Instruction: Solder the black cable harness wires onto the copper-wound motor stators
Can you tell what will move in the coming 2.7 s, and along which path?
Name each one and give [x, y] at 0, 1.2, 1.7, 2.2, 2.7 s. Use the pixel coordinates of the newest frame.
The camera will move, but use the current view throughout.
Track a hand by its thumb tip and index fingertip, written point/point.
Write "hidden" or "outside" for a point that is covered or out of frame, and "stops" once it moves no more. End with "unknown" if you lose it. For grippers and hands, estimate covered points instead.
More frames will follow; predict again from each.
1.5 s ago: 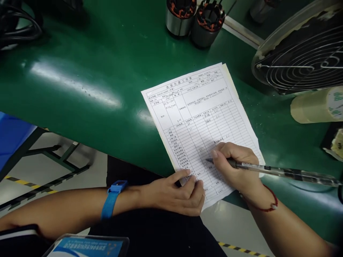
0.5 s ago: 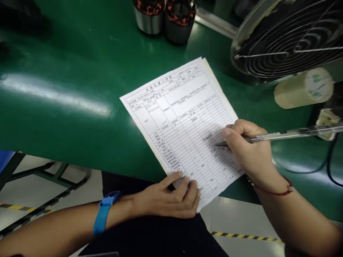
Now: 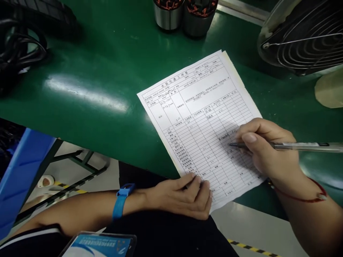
black gel pen with clear barrel: [289, 146] [290, 161] [292, 163] [286, 172] [283, 177]
right hand: [239, 134]/[241, 144] [227, 147]/[240, 155] [219, 150]/[234, 161] [216, 156]/[231, 168] [216, 157]/[231, 172]

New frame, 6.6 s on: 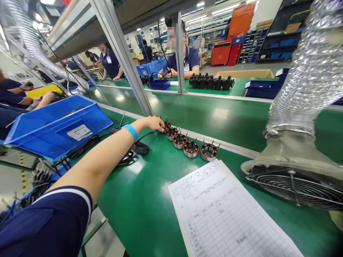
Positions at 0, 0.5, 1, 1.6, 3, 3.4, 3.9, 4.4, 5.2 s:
copper-wound motor stator: [166, 127] [160, 132] [160, 132] hidden hidden hidden hidden hidden hidden
left hand: [164, 131]/[164, 128] [199, 251]/[206, 227] outside outside unknown

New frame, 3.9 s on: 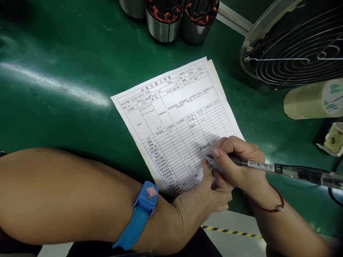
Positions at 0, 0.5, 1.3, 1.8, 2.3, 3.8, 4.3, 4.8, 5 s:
black gel pen with clear barrel: [276, 169] [264, 171] [258, 168] [257, 168] [257, 167] [255, 162] stops
left hand: [208, 196]/[219, 187] [192, 176]/[190, 161] [196, 174]/[200, 159] [186, 168]/[189, 158] [207, 190]/[224, 188] [210, 194]/[222, 188] [206, 192]/[218, 188] [208, 190]/[220, 188] [211, 192]/[224, 186]
right hand: [210, 151]/[221, 163] [211, 152]/[224, 168] [213, 149]/[226, 167] [213, 150]/[229, 168] [214, 147]/[229, 167] [216, 146]/[231, 164] [213, 148]/[231, 165] unknown

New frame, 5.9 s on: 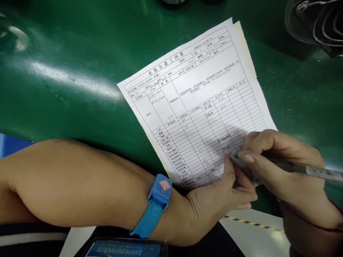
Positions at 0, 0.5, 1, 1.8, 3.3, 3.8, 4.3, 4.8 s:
black gel pen with clear barrel: [292, 168] [318, 179] [306, 174] [306, 169] [306, 164] [330, 153] [322, 154] [322, 153]
left hand: [233, 186]/[249, 180] [224, 186]/[243, 177] [227, 185]/[242, 179] [219, 178]/[239, 180] [225, 185]/[245, 182] [231, 185]/[249, 181] stops
right hand: [236, 156]/[253, 161] [234, 150]/[255, 167] [234, 146]/[254, 166] [238, 143]/[259, 165] [248, 139]/[271, 162] [253, 133]/[277, 153] [250, 133]/[273, 151] [253, 131]/[273, 151]

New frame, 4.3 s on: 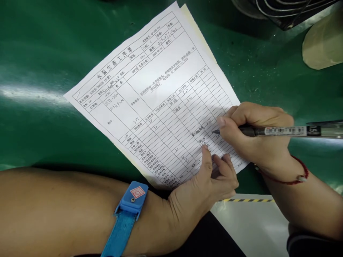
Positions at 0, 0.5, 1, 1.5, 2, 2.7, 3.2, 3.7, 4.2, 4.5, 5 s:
black gel pen with clear barrel: [280, 131] [280, 130] [284, 129] [286, 123] [280, 135] [280, 135] [291, 118] [270, 89] [265, 91] [268, 103] [269, 104]
left hand: [216, 176]/[230, 168] [215, 177]/[229, 168] [212, 176]/[229, 169] [213, 177]/[225, 167] [214, 177]/[226, 167] [214, 178]/[228, 168] [213, 177]/[228, 170] [217, 187]/[229, 171] [182, 209]/[196, 183] [157, 216]/[172, 190] [183, 198]/[198, 178]
right hand: [217, 122]/[240, 137] [220, 120]/[241, 136] [220, 124]/[245, 137] [229, 115]/[254, 134] [215, 128]/[241, 140] [218, 124]/[244, 138] [227, 116]/[257, 132] [183, 105]/[202, 117] [183, 104]/[201, 115] [189, 110]/[207, 122] [190, 116]/[210, 125]

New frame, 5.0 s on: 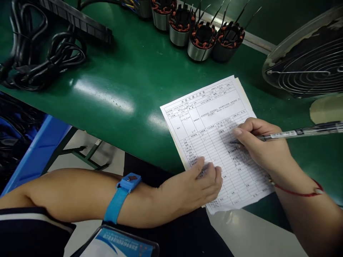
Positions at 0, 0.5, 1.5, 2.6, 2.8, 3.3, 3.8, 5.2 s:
black gel pen with clear barrel: [288, 133] [283, 141] [264, 155] [292, 141] [290, 140] [289, 140] [290, 138] [296, 133]
left hand: [206, 195]/[221, 183] [209, 195]/[219, 184] [209, 188]/[219, 185] [211, 186]/[216, 180] stops
right hand: [231, 130]/[243, 140] [217, 135]/[227, 141] [214, 142]/[229, 157] [230, 131]/[246, 144] [230, 131]/[246, 145] [231, 131]/[248, 145] [233, 129]/[246, 143] [246, 122]/[261, 137]

